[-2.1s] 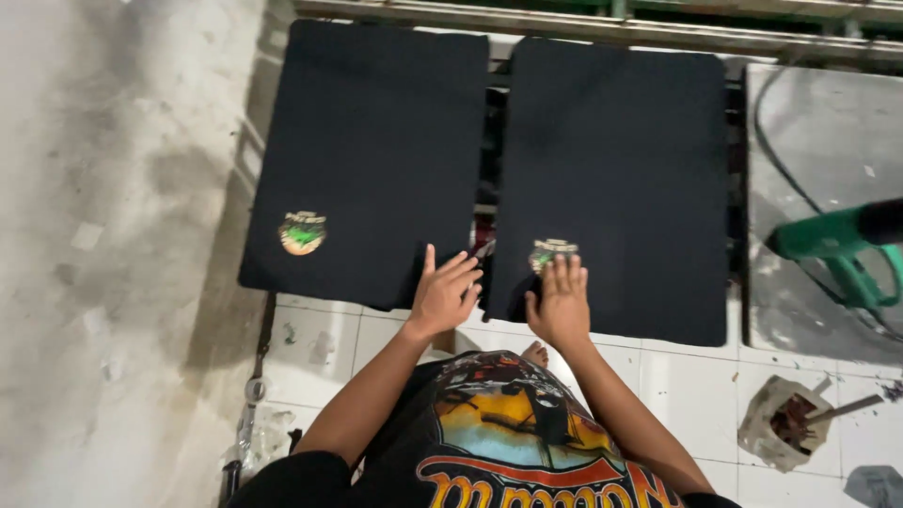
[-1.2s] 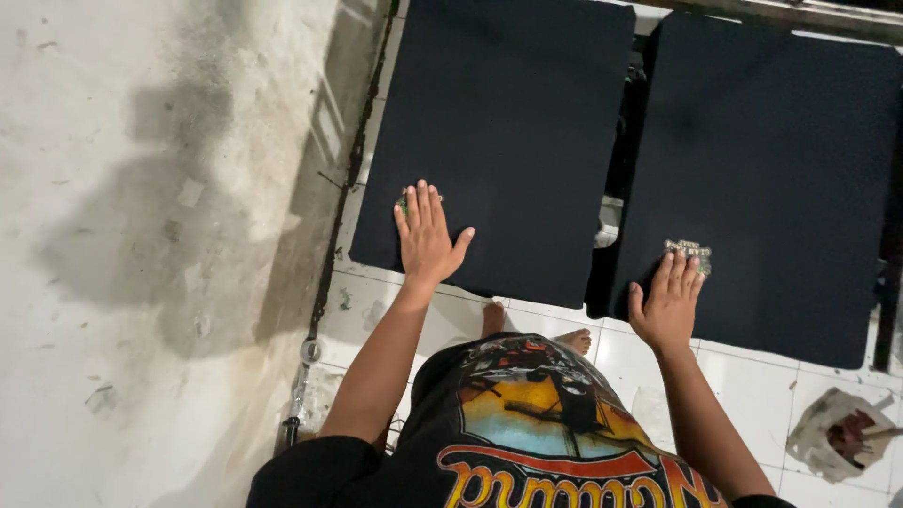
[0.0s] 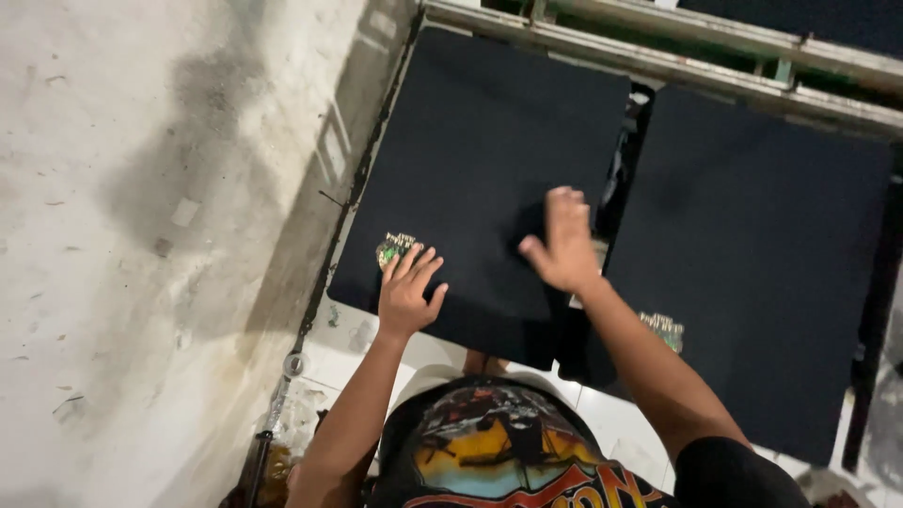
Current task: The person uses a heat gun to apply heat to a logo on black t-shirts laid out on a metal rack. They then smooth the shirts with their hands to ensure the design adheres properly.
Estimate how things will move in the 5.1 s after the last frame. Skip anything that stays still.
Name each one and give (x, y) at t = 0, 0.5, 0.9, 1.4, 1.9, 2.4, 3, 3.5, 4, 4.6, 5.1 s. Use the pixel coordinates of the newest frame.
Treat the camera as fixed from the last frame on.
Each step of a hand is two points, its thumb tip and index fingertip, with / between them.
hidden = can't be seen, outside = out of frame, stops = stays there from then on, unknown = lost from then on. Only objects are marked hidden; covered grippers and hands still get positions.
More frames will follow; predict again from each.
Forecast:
left hand: (447, 282)/(442, 260) (450, 207)/(447, 174) (451, 193)/(455, 149) (444, 195)/(451, 148) (375, 84)/(364, 56) (361, 148)/(349, 133) (378, 173)/(379, 131) (441, 177)/(465, 138) (452, 89)/(457, 48) (467, 144)/(475, 99) (469, 152)/(463, 106)
right hand: (522, 248)/(547, 201) (522, 180)/(539, 133) (562, 111)/(596, 83) (522, 145)/(556, 114) (490, 188)/(515, 158) (492, 189)/(516, 161) (492, 189)/(514, 160) (493, 189)/(515, 158) (491, 189)/(514, 159) (491, 189)/(514, 158) (547, 189)/(578, 159)

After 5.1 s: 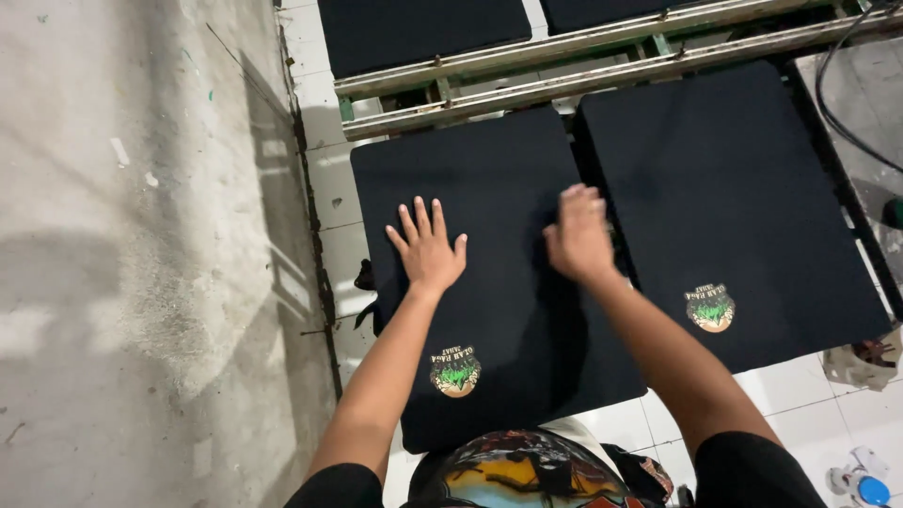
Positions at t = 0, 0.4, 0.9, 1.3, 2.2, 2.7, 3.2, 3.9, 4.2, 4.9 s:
left hand: (466, 241)/(437, 204) (490, 254)/(466, 214) (491, 253)/(467, 210) (491, 253)/(467, 212) (492, 257)/(470, 217) (491, 259)/(470, 219) (644, 268)/(648, 228) (619, 118)/(587, 98) (628, 115)/(595, 99) (637, 123)/(609, 95)
right hand: (548, 233)/(562, 196) (560, 193)/(578, 161) (544, 135)/(568, 108) (569, 171)/(589, 148) (583, 289)/(598, 262) (617, 305)/(643, 273) (715, 256)/(737, 222) (732, 221)/(742, 186) stops

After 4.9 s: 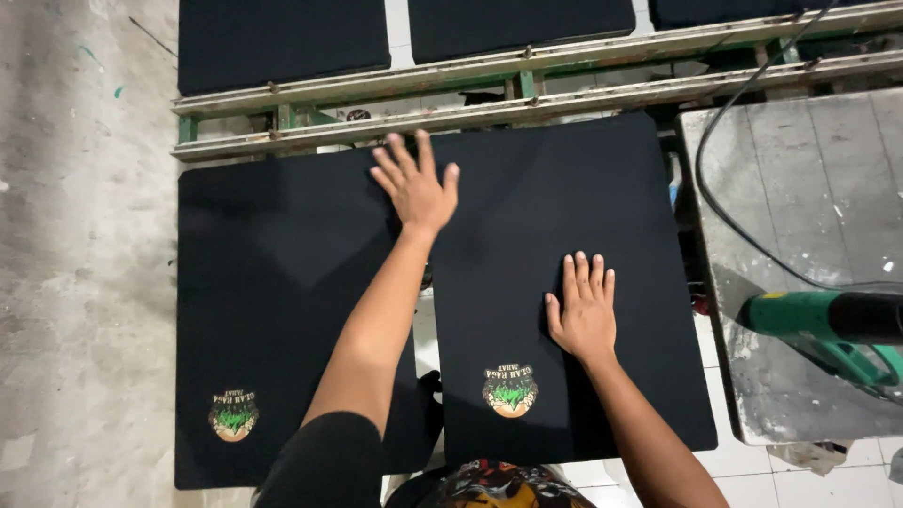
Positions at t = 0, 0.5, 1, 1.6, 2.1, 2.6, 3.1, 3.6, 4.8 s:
left hand: (459, 174)/(425, 141) (516, 249)/(504, 202) (520, 249)/(507, 203) (519, 252)/(506, 205) (517, 253)/(504, 208) (549, 313)/(540, 267) (562, 500)/(579, 448) outside/(582, 456) (488, 304)/(453, 268)
right hand: (549, 296)/(569, 258) (520, 263)/(527, 217) (588, 169)/(594, 127) (605, 235)/(627, 191) (583, 299)/(600, 258) (600, 394)/(623, 356) (610, 441)/(641, 413) (600, 378)/(619, 341) (574, 374)/(594, 331)

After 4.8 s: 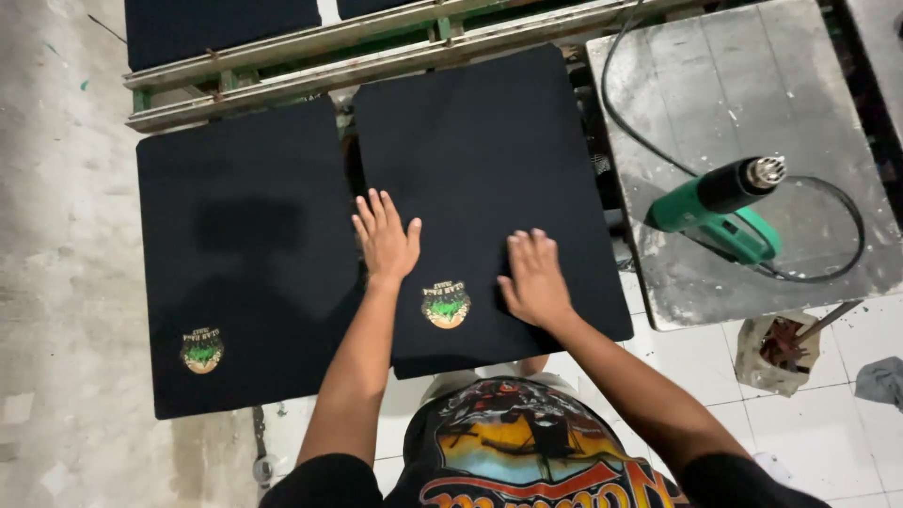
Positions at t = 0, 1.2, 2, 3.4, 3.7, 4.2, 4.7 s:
left hand: (419, 227)/(383, 197) (413, 226)/(379, 195) (401, 242)/(379, 205) (132, 308)/(125, 273) (108, 304)/(110, 271) (134, 210)/(144, 177) (120, 72)/(123, 36)
right hand: (499, 281)/(513, 240) (571, 205)/(593, 174) (529, 290)/(549, 260) (302, 341)/(318, 324) (300, 338)/(328, 321) (294, 334)/(322, 314) (277, 254)/(306, 245)

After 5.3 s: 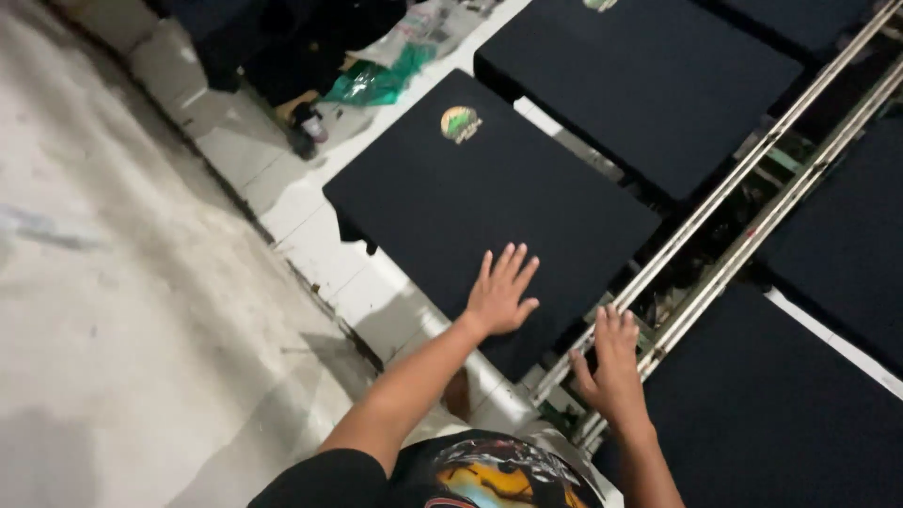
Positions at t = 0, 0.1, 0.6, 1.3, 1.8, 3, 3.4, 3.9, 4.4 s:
left hand: (536, 298)/(536, 256) (532, 298)/(533, 255) (463, 197)/(463, 157) (405, 153)/(402, 113) (403, 156)/(401, 114) (527, 184)/(550, 153) (530, 145)/(542, 116) (485, 198)/(510, 168) (478, 193)/(504, 169)
right hand: (574, 352)/(600, 310) (551, 332)/(579, 289) (518, 273)/(539, 231) (406, 178)/(424, 144) (522, 178)/(555, 164) (494, 248)/(526, 235) (495, 247)/(525, 234) (524, 279)/(557, 267) (480, 224)/(509, 205)

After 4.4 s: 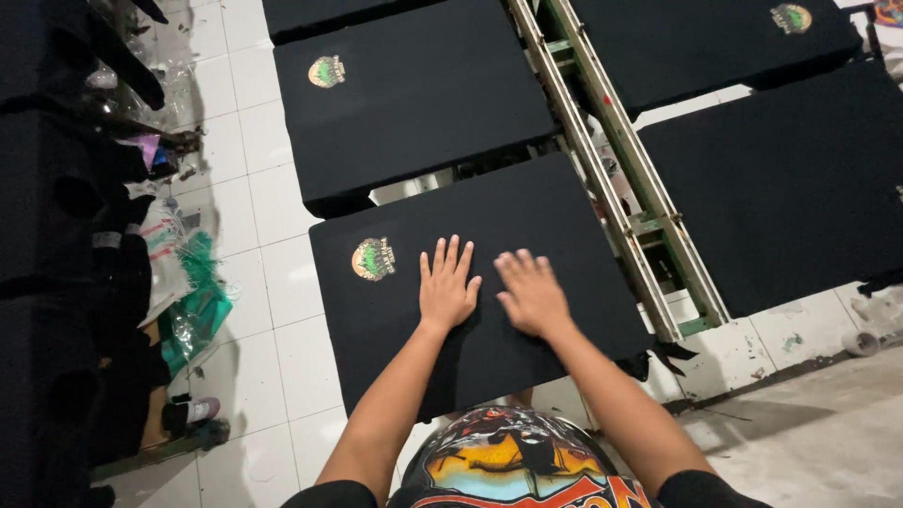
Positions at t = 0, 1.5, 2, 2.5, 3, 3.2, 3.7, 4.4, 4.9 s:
right hand: (502, 294)/(503, 258) (557, 269)/(579, 239) (552, 272)/(568, 241) (542, 281)/(547, 246) (512, 310)/(515, 268) (558, 269)/(576, 237) (525, 297)/(530, 259) (549, 248)/(562, 218) (519, 282)/(522, 246)

